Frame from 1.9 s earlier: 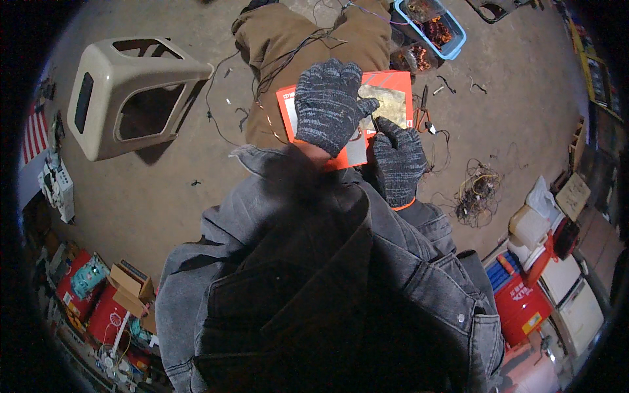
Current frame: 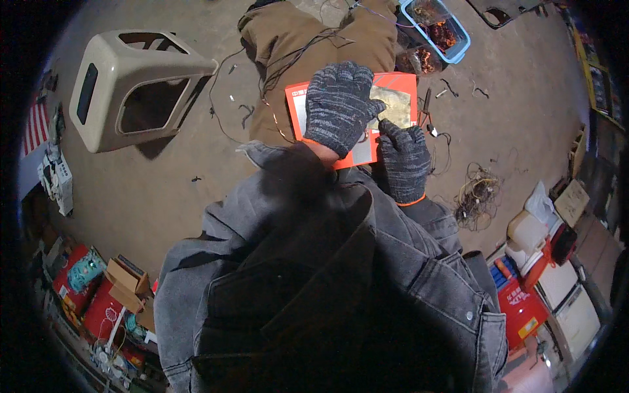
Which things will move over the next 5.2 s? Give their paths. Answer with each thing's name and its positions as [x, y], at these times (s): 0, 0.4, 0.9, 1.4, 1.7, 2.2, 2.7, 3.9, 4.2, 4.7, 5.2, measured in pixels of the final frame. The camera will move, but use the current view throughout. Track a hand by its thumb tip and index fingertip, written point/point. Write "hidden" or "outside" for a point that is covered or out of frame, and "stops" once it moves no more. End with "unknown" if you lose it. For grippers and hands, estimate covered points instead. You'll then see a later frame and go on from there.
left hand: [379, 103]/[366, 80] [377, 104]/[365, 81] [379, 99]/[365, 80] [381, 97]/[368, 83] [376, 89]/[368, 70] [377, 102]/[371, 81] stops
right hand: [385, 139]/[384, 124] [387, 144]/[387, 127] [390, 140]/[390, 124] [388, 132]/[388, 117] [388, 129]/[388, 116] [390, 128]/[388, 114] [389, 136]/[387, 121] [386, 135]/[387, 121] [382, 136]/[385, 122] [389, 140]/[391, 125] [384, 137]/[386, 120]

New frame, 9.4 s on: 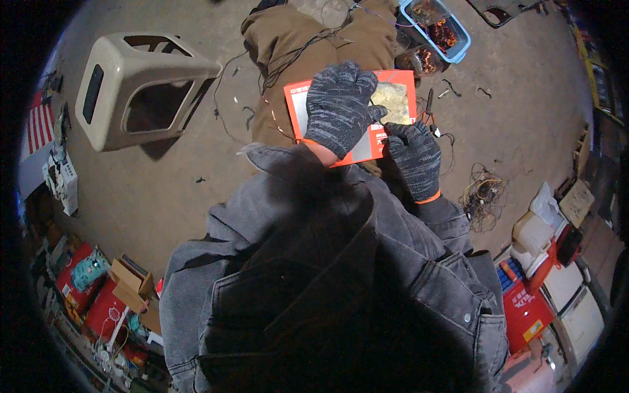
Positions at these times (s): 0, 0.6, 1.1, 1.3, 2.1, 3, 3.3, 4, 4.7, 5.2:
right hand: [392, 141]/[392, 127] [402, 125]/[400, 113] [392, 130]/[392, 116] [391, 129]/[390, 116] stops

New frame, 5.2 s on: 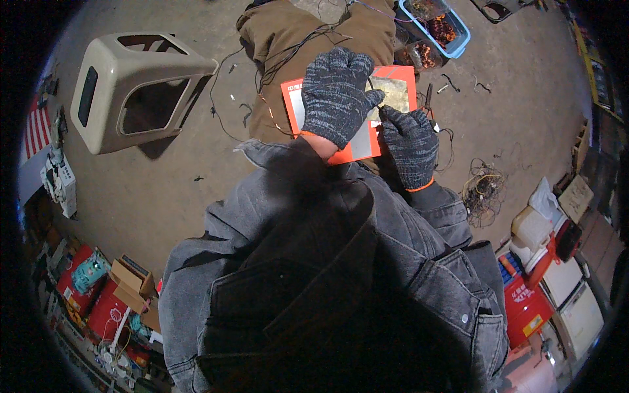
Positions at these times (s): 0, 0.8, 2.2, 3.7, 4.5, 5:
right hand: [386, 128]/[387, 111] [386, 128]/[385, 112] [390, 130]/[390, 114] [392, 132]/[393, 117] [402, 139]/[403, 124] [393, 138]/[395, 122]

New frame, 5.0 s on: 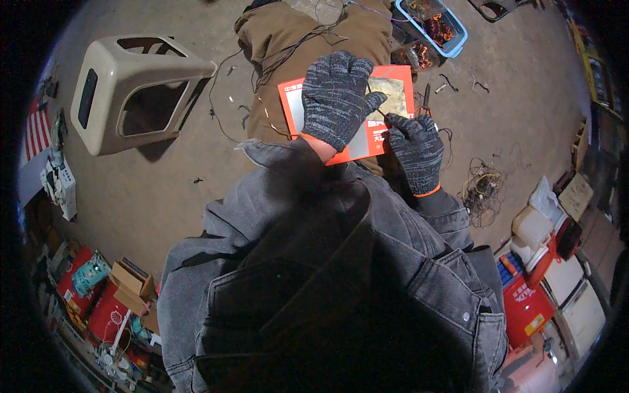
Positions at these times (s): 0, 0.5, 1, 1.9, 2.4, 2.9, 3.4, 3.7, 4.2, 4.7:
right hand: [391, 137]/[392, 121] [388, 136]/[390, 120] [390, 134]/[391, 118] [403, 138]/[405, 124] [394, 137]/[395, 123] stops

